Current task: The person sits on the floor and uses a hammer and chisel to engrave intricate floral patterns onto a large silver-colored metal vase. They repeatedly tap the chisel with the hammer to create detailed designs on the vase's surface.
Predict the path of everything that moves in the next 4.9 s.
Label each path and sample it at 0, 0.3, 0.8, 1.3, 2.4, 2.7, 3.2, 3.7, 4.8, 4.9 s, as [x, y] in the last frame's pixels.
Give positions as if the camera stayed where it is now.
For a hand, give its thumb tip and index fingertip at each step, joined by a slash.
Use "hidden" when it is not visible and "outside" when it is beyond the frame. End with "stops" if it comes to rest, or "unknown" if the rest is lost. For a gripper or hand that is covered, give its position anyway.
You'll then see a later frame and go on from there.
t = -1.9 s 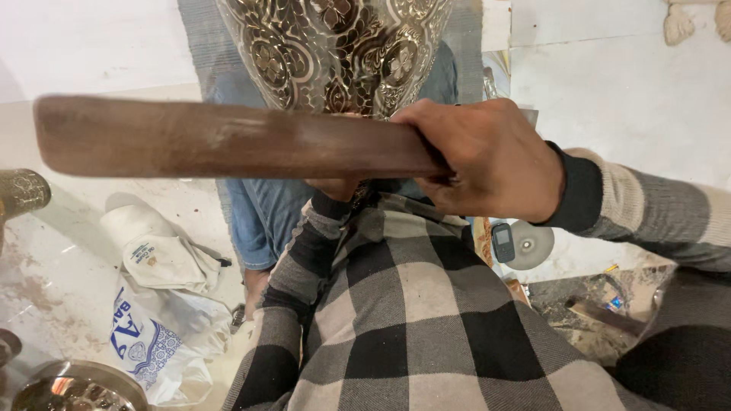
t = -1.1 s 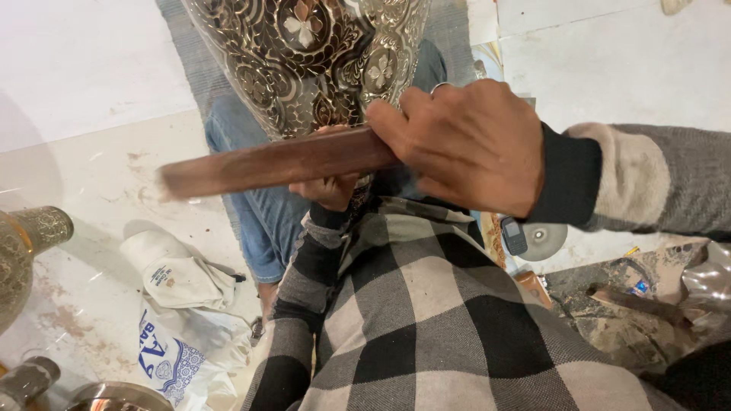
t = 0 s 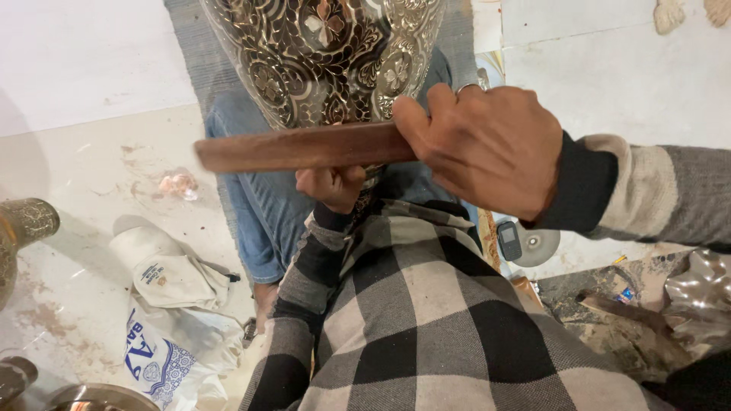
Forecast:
flat wooden mallet stick: [326, 146] [290, 144] [319, 143] [300, 161] [353, 87] [350, 116] [324, 104] [343, 104] [379, 94] [371, 88]
left hand: [356, 155]/[341, 129] [339, 146]/[330, 130] [338, 142]/[338, 138] [343, 137]/[342, 122] [327, 132]/[338, 107] [328, 137]/[336, 114] [329, 141]/[339, 113] [329, 136]/[343, 112] [329, 137]/[346, 114] [328, 128]/[342, 106]
right hand: [427, 142]/[426, 116] [433, 153]/[414, 116] [429, 154]/[414, 121] [449, 156]/[417, 118] [429, 160]/[423, 114] [461, 152]/[448, 109] [446, 148]/[435, 106] [456, 147]/[449, 107] [458, 150]/[457, 115] [465, 146]/[461, 110]

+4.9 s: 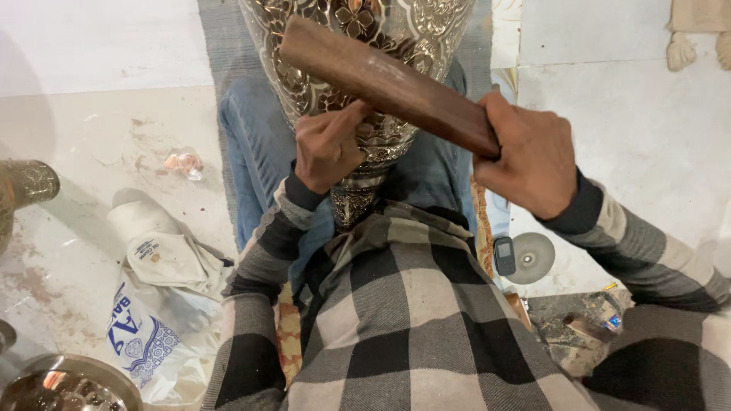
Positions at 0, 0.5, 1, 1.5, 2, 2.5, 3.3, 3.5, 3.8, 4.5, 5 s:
flat wooden mallet stick: [394, 88] [360, 68] [356, 78] [397, 43] [356, 79] [373, 89] [405, 88] [420, 91] [417, 97] [421, 52] [439, 59]
small metal chisel: hidden [358, 111] [364, 106] [370, 101] hidden hidden hidden hidden [377, 109] [379, 100] [336, 70]
left hand: [346, 122]/[364, 102] [343, 118]/[351, 99] [342, 132]/[358, 104] [337, 119]/[358, 90] [342, 123]/[363, 97] [339, 128]/[368, 91] [350, 123]/[375, 97] [353, 121]/[378, 94] [352, 122]/[382, 92] [345, 118]/[373, 84] [350, 99]/[345, 61]
right hand: [480, 156]/[481, 120] [475, 138]/[473, 97] [466, 150]/[469, 112] [443, 139]/[453, 102] [457, 137]/[457, 101] [462, 142]/[463, 107] [475, 149]/[484, 124] [478, 155]/[488, 128] [476, 154]/[485, 134] [465, 123]/[470, 91] [445, 143]/[460, 120]

